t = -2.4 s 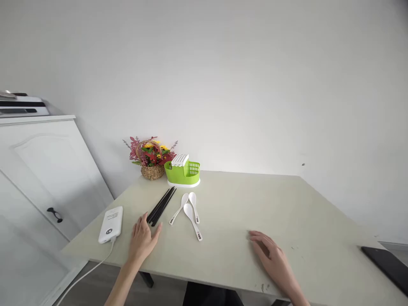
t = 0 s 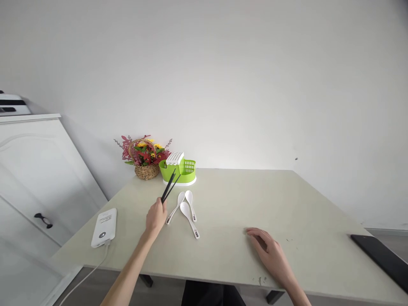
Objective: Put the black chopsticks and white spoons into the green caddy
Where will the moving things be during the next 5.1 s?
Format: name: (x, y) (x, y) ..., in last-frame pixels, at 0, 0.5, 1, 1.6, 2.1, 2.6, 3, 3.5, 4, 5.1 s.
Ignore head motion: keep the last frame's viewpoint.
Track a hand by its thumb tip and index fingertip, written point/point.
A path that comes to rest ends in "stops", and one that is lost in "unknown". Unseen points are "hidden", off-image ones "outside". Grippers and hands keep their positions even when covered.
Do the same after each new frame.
bunch of black chopsticks: (164, 196) (209, 214) (219, 217) (221, 224) stops
bunch of white spoons: (185, 208) (185, 208) (185, 208) (185, 208) (186, 207) (186, 203) (186, 203) (185, 204) (184, 203) (249, 215)
left hand: (164, 202)/(164, 203) (208, 223)/(210, 217) (219, 225)/(220, 219) (196, 210)/(183, 200) (192, 213)/(176, 202) (190, 204)/(182, 194) (191, 201)/(177, 192) (187, 206)/(176, 206) (183, 207)/(179, 211) (249, 220)/(245, 224)

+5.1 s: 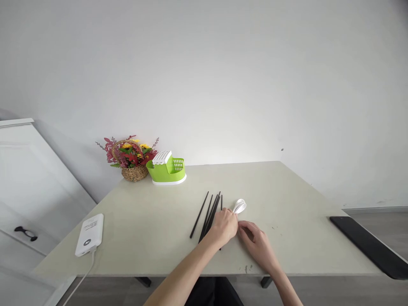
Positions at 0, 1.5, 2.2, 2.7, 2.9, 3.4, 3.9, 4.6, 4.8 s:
bunch of white spoons: (235, 210) (239, 219) stops
green utensil caddy: (166, 169) (166, 169) (174, 170) (205, 173) (214, 174) (224, 176) stops
left hand: (236, 215)/(234, 219) (182, 176)/(178, 164) (180, 170)/(176, 158) (213, 167)/(211, 159) (224, 168)/(220, 160) (236, 176)/(234, 163) (203, 184)/(206, 175) (199, 230)/(195, 220) (198, 230)/(195, 221)

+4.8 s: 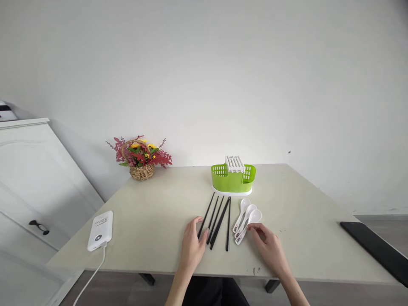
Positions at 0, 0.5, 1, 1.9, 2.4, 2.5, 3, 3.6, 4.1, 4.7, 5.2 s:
pair of black chopsticks: (210, 215) (210, 215) (206, 217) (210, 218) (194, 215) (190, 215) (186, 214) (180, 215) (187, 213) (219, 239) (226, 199)
left hand: (205, 229)/(202, 220) (203, 229)/(203, 221) (200, 230)/(202, 224) (200, 230)/(201, 225) (183, 225)/(182, 225) (177, 224)/(176, 226) (173, 224)/(170, 230) (176, 226)/(175, 233) (177, 228)/(181, 233) (193, 250)/(193, 267) (202, 207)/(202, 223)
right hand: (252, 228)/(248, 230) (252, 228)/(249, 229) (252, 229)/(249, 229) (252, 229)/(249, 229) (252, 229)/(249, 230) (252, 229)/(249, 230) (252, 229)/(248, 230) (252, 230)/(249, 229) (250, 224)/(247, 224) (227, 224)/(219, 236) (231, 187)/(223, 198)

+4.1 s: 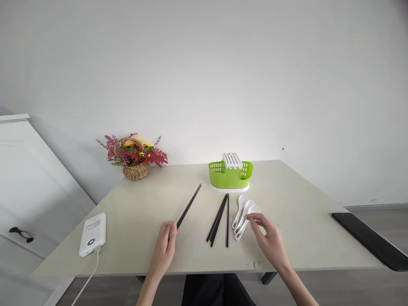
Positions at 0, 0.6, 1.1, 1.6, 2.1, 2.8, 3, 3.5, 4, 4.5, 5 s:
pair of black chopsticks: (186, 212) (220, 236) (225, 195) (214, 169) (211, 166) (214, 165) (215, 165) (216, 165) (218, 162) (227, 150) (217, 158)
left hand: (176, 227)/(180, 233) (194, 249)/(194, 266) (201, 205)/(202, 221) (204, 180)/(208, 189) (202, 178)/(207, 186) (205, 180)/(210, 189) (205, 181)/(211, 189) (206, 182)/(210, 191) (206, 180)/(211, 186) (205, 179)/(209, 180) (207, 179)/(211, 181)
right hand: (250, 219)/(247, 220) (228, 220)/(220, 233) (232, 183)/(222, 194) (212, 157)/(210, 167) (208, 154)/(207, 164) (211, 154)/(212, 164) (211, 155)/(213, 164) (213, 153)/(216, 162) (221, 144)/(225, 152) (234, 137)/(237, 143) (218, 145)/(221, 150)

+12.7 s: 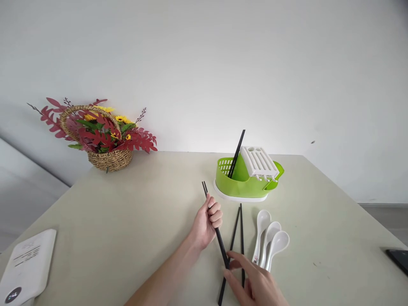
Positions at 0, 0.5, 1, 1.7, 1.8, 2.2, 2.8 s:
pair of black chopsticks: (216, 226) (217, 222) (222, 219) (230, 214) stops
left hand: (209, 193)/(208, 208) (209, 192)/(209, 208) (211, 193)/(216, 207) (222, 199)/(231, 205) (221, 199)/(231, 206) stops

